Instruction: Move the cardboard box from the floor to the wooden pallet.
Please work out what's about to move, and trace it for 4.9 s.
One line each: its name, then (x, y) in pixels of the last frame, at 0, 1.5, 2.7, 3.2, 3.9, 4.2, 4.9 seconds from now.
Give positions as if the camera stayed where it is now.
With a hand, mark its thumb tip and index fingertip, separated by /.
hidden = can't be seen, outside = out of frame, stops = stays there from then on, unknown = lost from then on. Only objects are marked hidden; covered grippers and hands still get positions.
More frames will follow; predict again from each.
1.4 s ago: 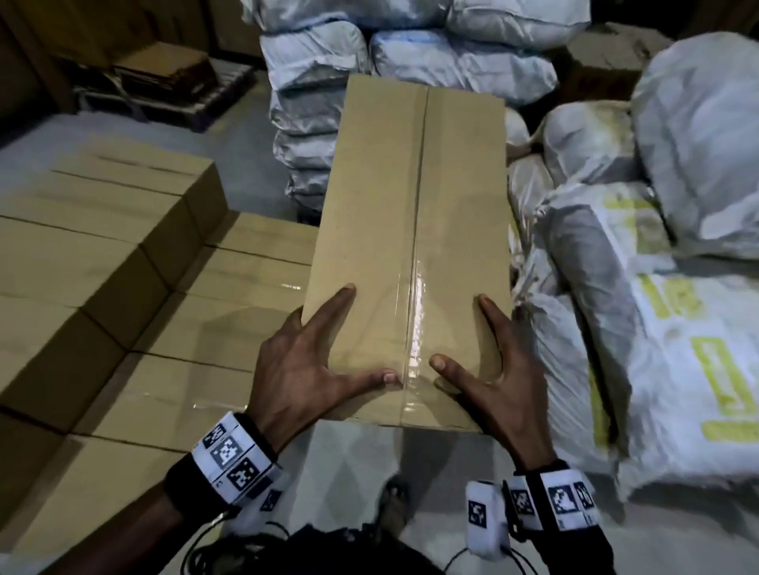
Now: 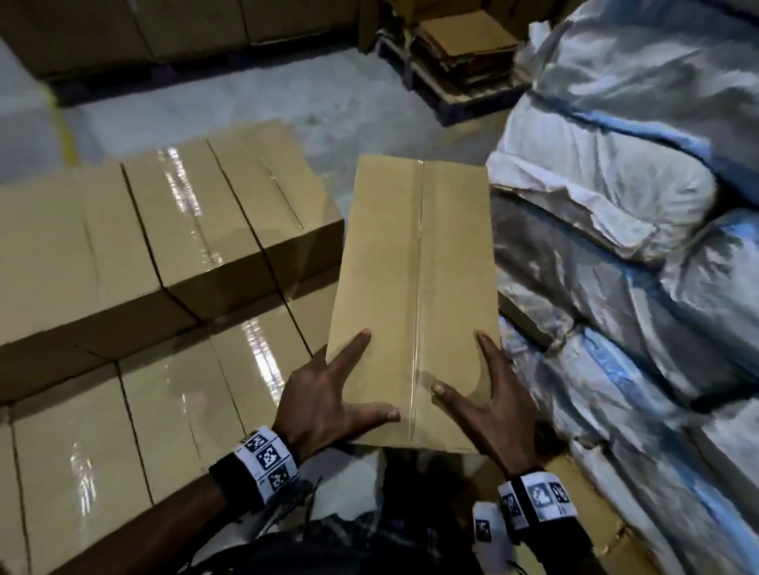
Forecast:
cardboard box with clear tape: (417, 299) (359, 332) (351, 310) (349, 309) (348, 308) (348, 303) (353, 309)
left hand: (398, 412)/(366, 327) (395, 432)/(352, 380) (380, 404)/(345, 353) (379, 403)/(344, 352) (379, 405)/(344, 357) (371, 412)/(329, 367) (341, 441)/(317, 415)
right hand: (442, 388)/(480, 332) (404, 371)/(404, 344) (396, 341)/(394, 320) (395, 339)/(394, 320) (396, 338)/(395, 320) (410, 347)/(415, 321) (407, 362)/(405, 330)

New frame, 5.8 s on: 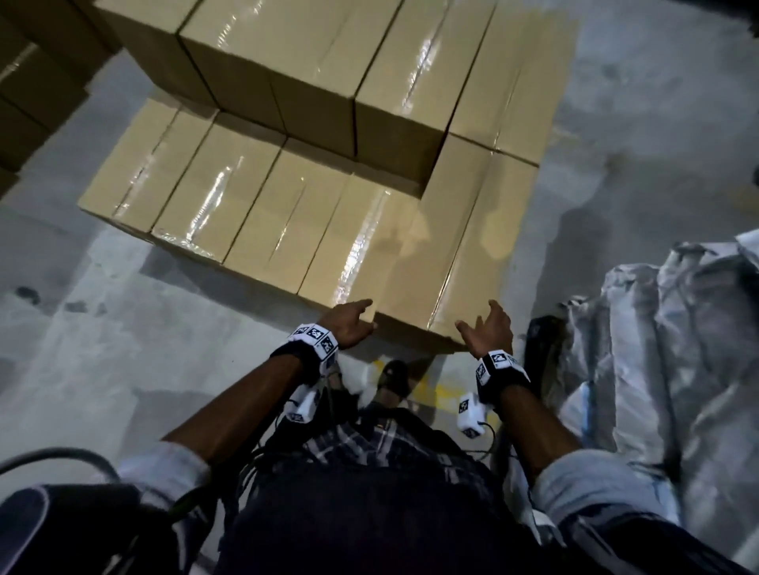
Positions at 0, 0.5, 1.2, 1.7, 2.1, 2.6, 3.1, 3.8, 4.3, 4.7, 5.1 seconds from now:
left hand: (376, 325)/(367, 298) (373, 321)/(375, 304) (366, 334)/(377, 314) (368, 334)/(379, 318) (372, 328)/(370, 306) (258, 274)/(259, 251) outside/(17, 276) outside outside outside outside
right hand: (458, 322)/(491, 303) (469, 347)/(478, 336) (474, 353)/(476, 336) (470, 353)/(478, 338) (474, 336)/(494, 321) (321, 284)/(326, 260) (58, 280)/(74, 256) outside outside outside outside

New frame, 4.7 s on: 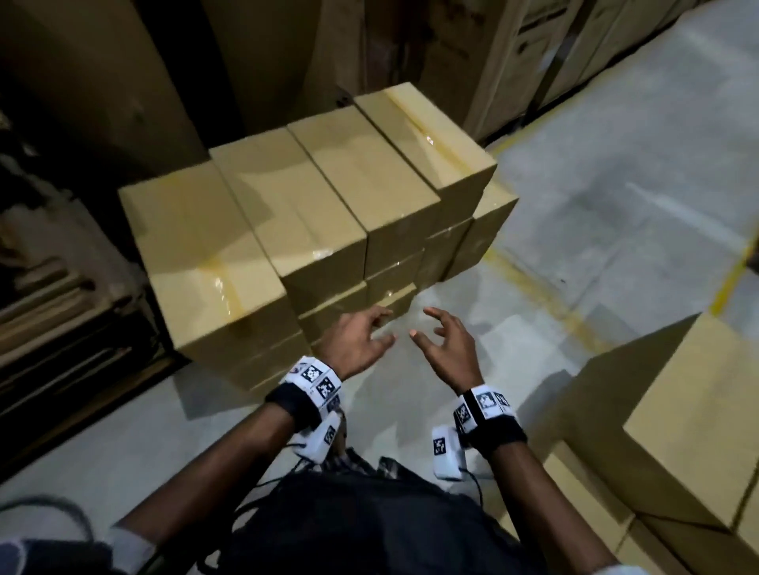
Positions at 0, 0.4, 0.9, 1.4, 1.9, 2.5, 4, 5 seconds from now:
cardboard box with yellow-brown tape: (425, 136) (425, 136) (425, 136) (425, 136) (423, 138) (436, 134) (456, 59) (255, 139)
left hand: (396, 334)/(392, 312) (455, 249)/(453, 232) (505, 165)/(487, 159) (472, 168)/(443, 161) (458, 170)/(436, 168) (490, 151)/(459, 157) (527, 60)/(481, 56) (439, 148)/(352, 170)
right hand: (412, 333)/(423, 311) (479, 245)/(493, 233) (535, 174)/(541, 166) (500, 142)/(498, 135) (487, 152)/(482, 144) (499, 123)/(493, 136) (529, 54)/(517, 31) (443, 119)/(361, 64)

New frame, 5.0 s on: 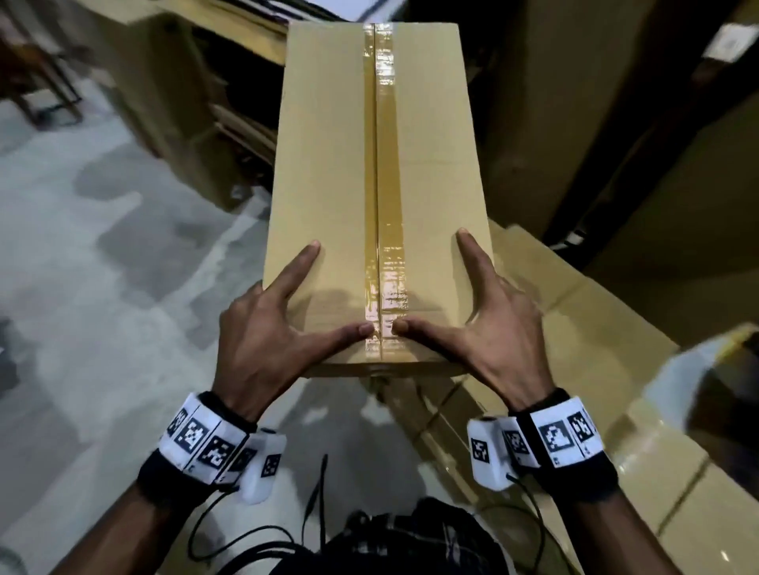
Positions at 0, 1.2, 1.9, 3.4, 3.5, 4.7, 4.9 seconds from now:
cardboard box with yellow-brown tape: (379, 190) outside hidden hidden hidden outside outside
left hand: (367, 324)/(309, 239) outside outside outside outside outside outside
right hand: (399, 316)/(468, 226) outside outside unknown

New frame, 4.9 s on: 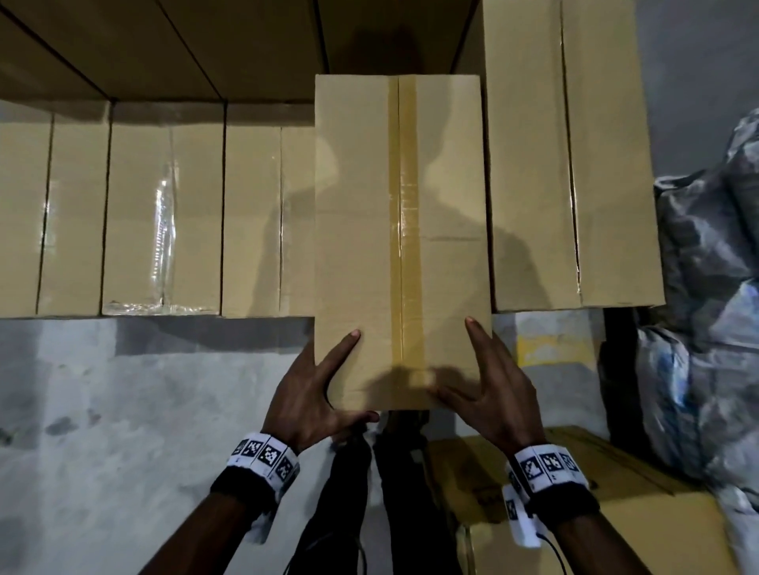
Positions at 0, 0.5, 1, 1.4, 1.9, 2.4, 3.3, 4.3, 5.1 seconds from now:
cardboard box with yellow-brown tape: (401, 239) (401, 236) (401, 208) (403, 196) (402, 174) (401, 160) (400, 159) (387, 162) (401, 152)
left hand: (378, 419)/(355, 330) (375, 416)/(353, 327) (375, 383)/(354, 291) (378, 361)/(353, 274) (376, 334)/(354, 247) (374, 316)/(351, 231) (461, 324)/(463, 255) (501, 314)/(490, 253) (514, 314)/(505, 244)
right hand: (434, 387)/(472, 318) (453, 411)/(471, 317) (451, 378)/(468, 287) (456, 364)/(468, 270) (451, 335)/(467, 243) (452, 322)/(466, 226) (615, 254)/(685, 240) (627, 260)/(633, 258) (640, 268)/(667, 248)

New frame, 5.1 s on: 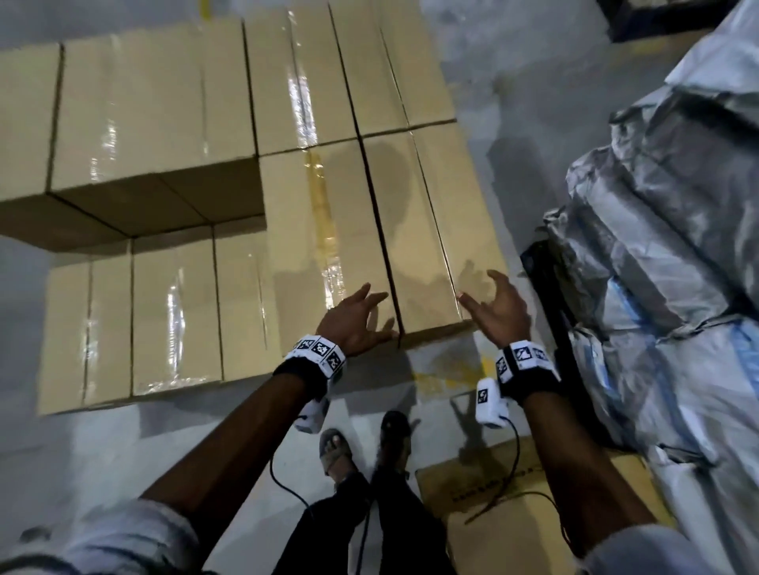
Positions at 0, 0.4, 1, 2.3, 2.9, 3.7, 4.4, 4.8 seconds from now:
left hand: (393, 331)/(385, 290) (289, 336)/(276, 298) outside outside outside outside outside outside
right hand: (454, 291)/(483, 275) (280, 312)/(304, 275) outside outside outside outside outside outside

